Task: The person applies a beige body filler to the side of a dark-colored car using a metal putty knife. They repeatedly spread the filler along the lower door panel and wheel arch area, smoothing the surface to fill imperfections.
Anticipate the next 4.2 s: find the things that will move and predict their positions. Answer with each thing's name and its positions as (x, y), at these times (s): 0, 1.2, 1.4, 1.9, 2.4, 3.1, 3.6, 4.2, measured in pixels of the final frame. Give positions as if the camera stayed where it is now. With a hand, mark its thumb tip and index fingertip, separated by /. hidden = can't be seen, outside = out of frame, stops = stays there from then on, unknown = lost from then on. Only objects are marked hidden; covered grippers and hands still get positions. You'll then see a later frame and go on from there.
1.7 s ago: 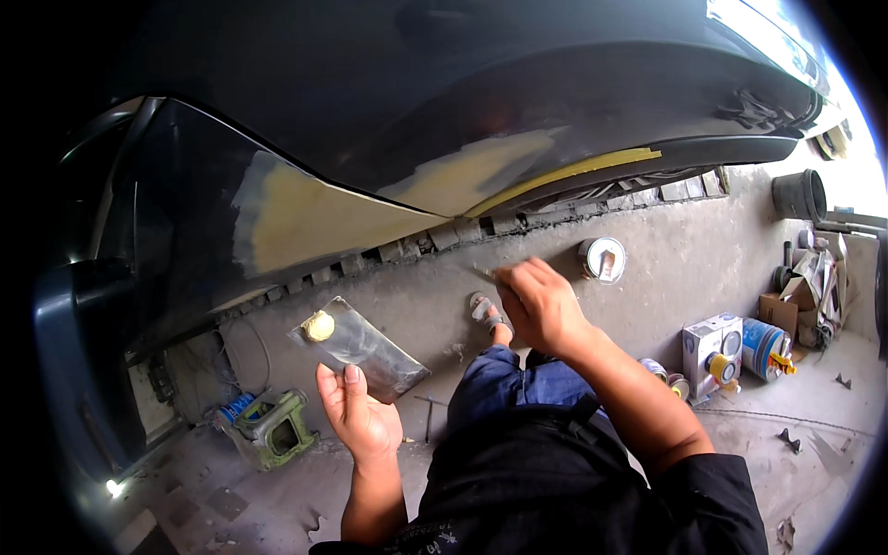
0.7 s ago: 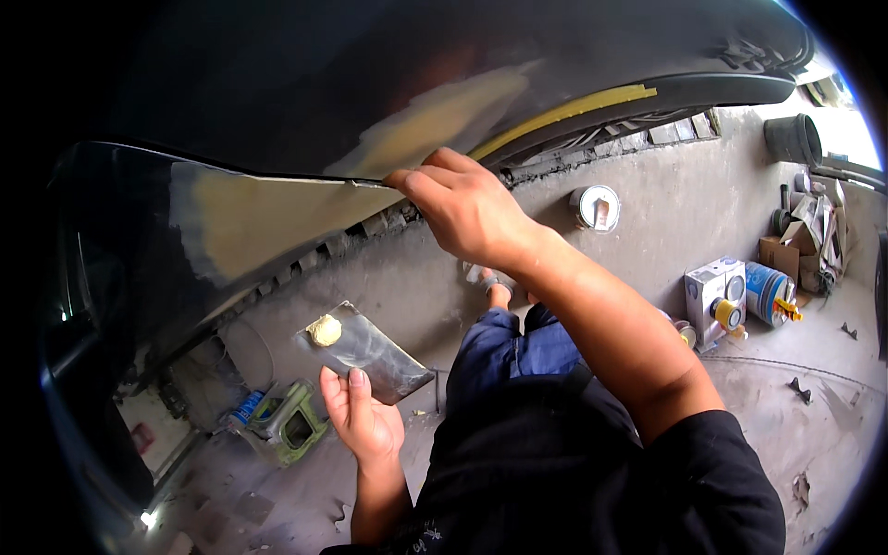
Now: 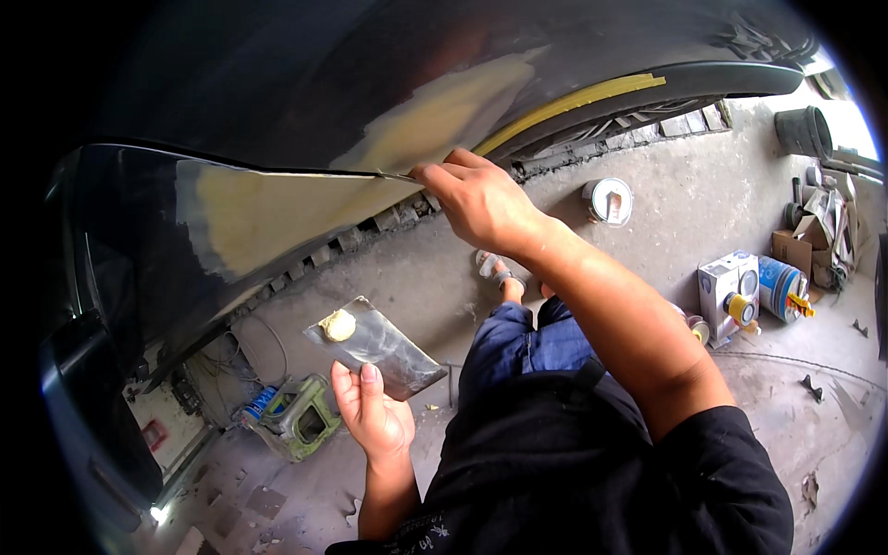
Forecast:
metal putty scraper: (377, 350) (400, 344) (406, 360) (392, 380) (337, 372) stops
shiny metal putty scraper: (397, 176) (474, 348) (487, 344) (382, 330) (343, 331) stops
left hand: (370, 369)/(358, 340) (392, 367)/(381, 345) (400, 386)/(386, 357) (381, 391)/(380, 360) (327, 381)/(330, 357) stops
right hand: (448, 197)/(427, 180) (507, 363)/(475, 334) (523, 365)/(491, 330) (414, 251)/(417, 220) (369, 214)/(408, 177) (389, 214)/(396, 216) (341, 249)/(355, 232) (337, 240)/(352, 223)

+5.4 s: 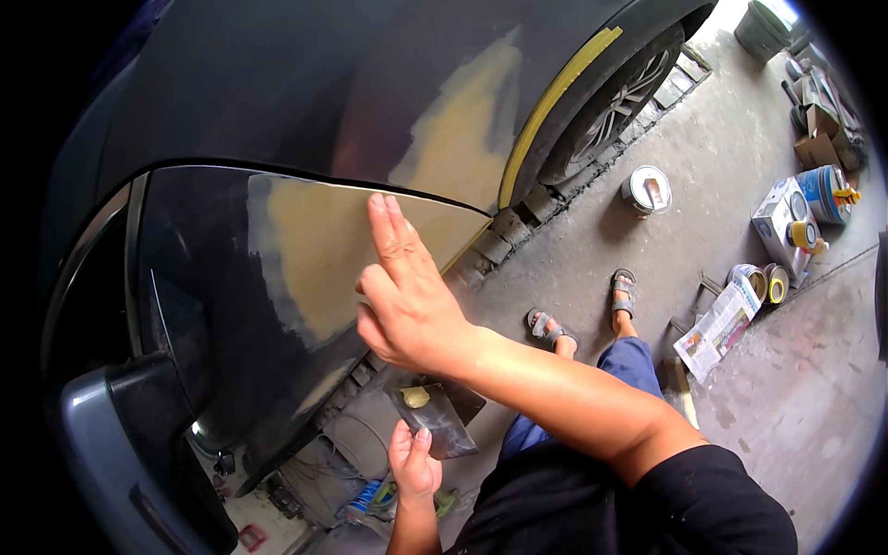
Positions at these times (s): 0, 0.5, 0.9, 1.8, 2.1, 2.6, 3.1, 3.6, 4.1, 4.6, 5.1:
metal putty scraper: (434, 420) (434, 421) (431, 422) (587, 412) (612, 417) (584, 457) (562, 465) (672, 386) (654, 470) (602, 529) (646, 513)
shiny metal putty scraper: (462, 400) (463, 400) (434, 381) (597, 356) (622, 361) (600, 407) (597, 389) (741, 390) (724, 346) (680, 446) (688, 468)
left hand: (426, 430)/(424, 408) (427, 430)/(425, 408) (426, 433)/(423, 408) (574, 429)/(574, 396) (601, 435)/(601, 397) (574, 471)/(577, 439) (556, 477)/(550, 455) (677, 402)/(664, 379) (667, 485)/(638, 478) (618, 539)/(590, 534) (644, 514)/(649, 493)
right hand: (374, 303)/(382, 287) (373, 301)/(381, 279) (455, 328)/(468, 320) (625, 342)/(629, 335) (651, 345)/(660, 339) (630, 395)/(621, 387) (630, 386)/(609, 350) (740, 375)/(714, 367) (731, 336)/(710, 310) (687, 449)/(684, 401) (705, 462)/(716, 420)

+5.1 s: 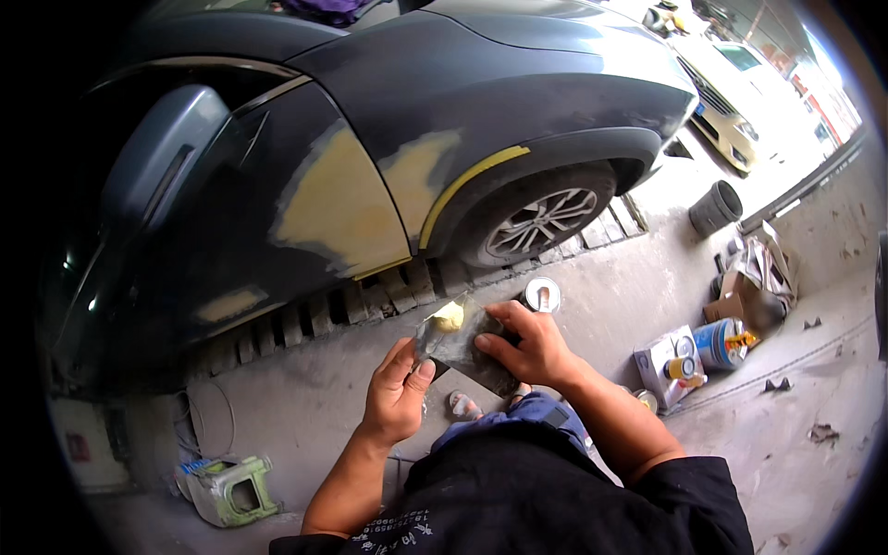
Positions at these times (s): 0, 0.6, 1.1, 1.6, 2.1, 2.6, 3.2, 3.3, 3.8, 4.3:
metal putty scraper: (431, 364) (513, 353) (567, 341) (601, 321) (584, 312) (447, 341) (383, 354) (387, 356) (421, 385) (399, 402)
shiny metal putty scraper: (469, 347) (593, 319) (743, 384) (709, 393) (620, 335) (481, 359) (465, 347) (488, 346) (490, 355) (490, 366)
left hand: (431, 364)/(435, 336) (504, 364)/(513, 339) (561, 339)/(569, 321) (598, 323)/(600, 308) (591, 325)/(581, 302) (455, 353)/(445, 332) (384, 363)/(370, 331) (389, 363)/(381, 330) (417, 385)/(407, 360) (402, 403)/(391, 388)
right hand: (482, 343)/(489, 309) (599, 326)/(611, 291) (737, 394)/(751, 389) (710, 397)/(719, 389) (622, 356)/(634, 329) (494, 408)/(493, 355) (483, 364)/(475, 331) (498, 341)/(498, 314) (482, 343)/(502, 348) (476, 352)/(484, 337)

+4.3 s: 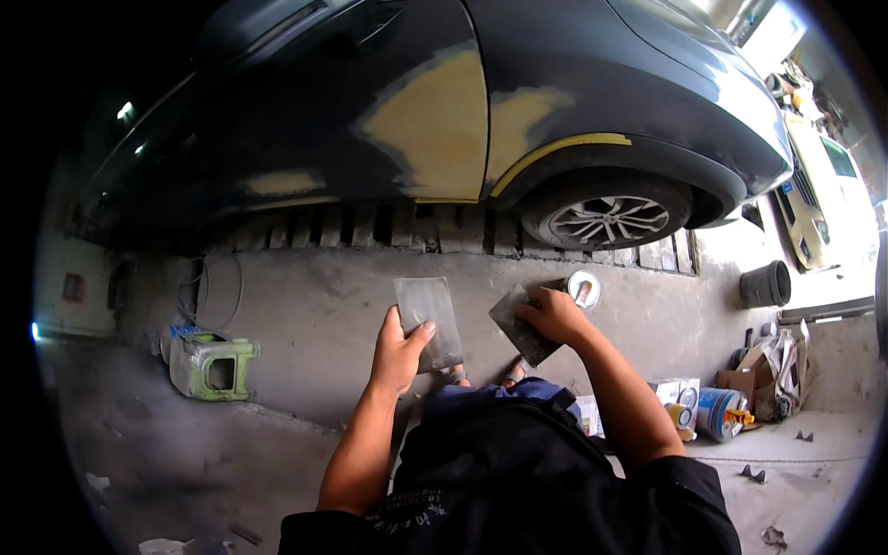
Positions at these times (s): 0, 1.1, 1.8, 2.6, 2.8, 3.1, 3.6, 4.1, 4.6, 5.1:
metal putty scraper: (429, 322) (447, 308) (415, 315) (406, 299) (430, 279) (423, 289) (423, 288) (401, 283) (405, 275) (413, 265)
shiny metal putty scraper: (524, 325) (476, 315) (512, 311) (448, 388) (456, 350) (444, 378) (496, 264) (477, 356) (461, 368) (461, 350)
left hand: (431, 323)/(425, 305) (438, 313)/(448, 275) (394, 312)/(410, 289) (376, 280)/(423, 262) (394, 282)/(442, 284) (398, 282)/(444, 290) (419, 292)/(384, 246) (397, 290)/(383, 247) (415, 306)/(400, 241) (412, 293)/(411, 240)
right hand: (518, 306)/(529, 296) (486, 303)/(468, 284) (515, 304)/(499, 281) (444, 376)/(422, 357) (449, 320)/(427, 303) (444, 339)/(424, 318) (499, 248)/(488, 223) (480, 344)/(463, 320) (465, 339)/(442, 318) (465, 333)/(443, 308)

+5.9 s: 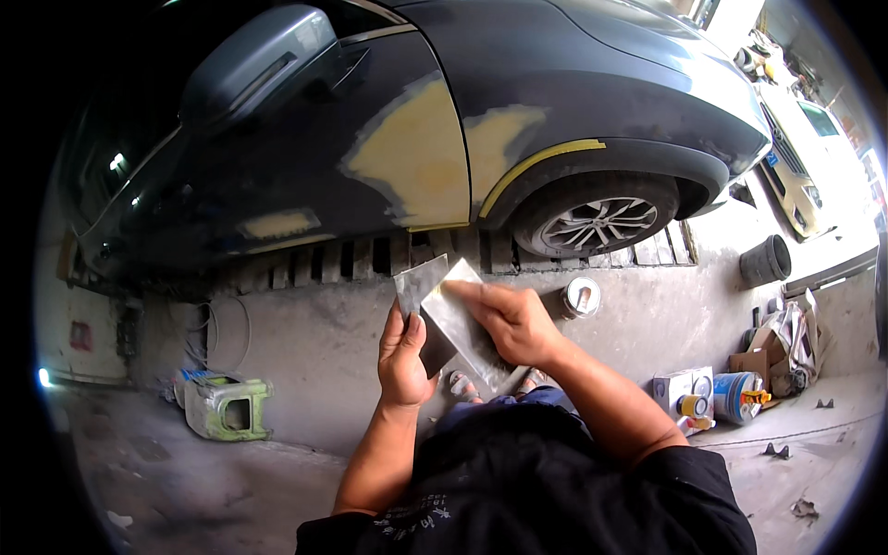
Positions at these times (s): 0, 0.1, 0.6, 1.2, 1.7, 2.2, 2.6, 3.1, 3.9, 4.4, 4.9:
metal putty scraper: (422, 302) (415, 302) (433, 333) hidden hidden (427, 322) (421, 327) (432, 369) (436, 301) (429, 296) (405, 276)
shiny metal putty scraper: (466, 322) (463, 317) (483, 318) (455, 329) (459, 336) (456, 336) (470, 325) (500, 354) (466, 358) (464, 323) (467, 370)
left hand: (416, 317)/(416, 278) (409, 316)/(411, 278) (423, 341)/(431, 310) (431, 339)/(433, 291) (423, 313)/(431, 284) (415, 308)/(432, 279) (414, 314)/(432, 291) (405, 340)/(456, 348) (394, 311)/(437, 281) (404, 305)/(431, 274) (399, 297)/(387, 258)
right hand: (473, 312)/(452, 286) (472, 315)/(448, 289) (492, 315)/(466, 287) (457, 304)/(433, 282) (462, 302)/(442, 279) (468, 310)/(450, 286) (480, 315)/(461, 291) (486, 330)/(460, 321) (468, 338)/(450, 315) (469, 315)/(454, 292) (472, 341)/(456, 318)

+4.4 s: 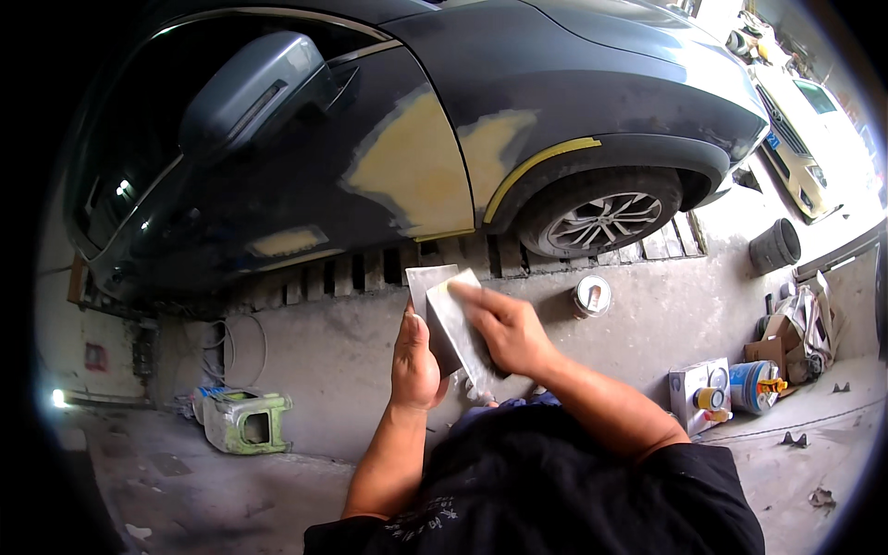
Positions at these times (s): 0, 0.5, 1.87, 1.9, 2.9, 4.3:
metal putty scraper: (429, 305) (404, 288) (418, 295) (419, 297) (429, 373) (450, 356)
shiny metal putty scraper: (465, 330) (469, 376) (449, 361) (450, 378) (536, 342) (493, 338)
left hand: (404, 315)/(430, 284) (398, 308)/(386, 272) (402, 313)/(439, 307) (400, 309)/(438, 303) (394, 366)/(452, 380) (435, 348)/(462, 352)
right hand: (468, 321)/(454, 300) (472, 347)/(456, 326) (449, 313)/(427, 302) (448, 336)/(426, 322) (516, 336)/(485, 328) (487, 350)/(486, 339)

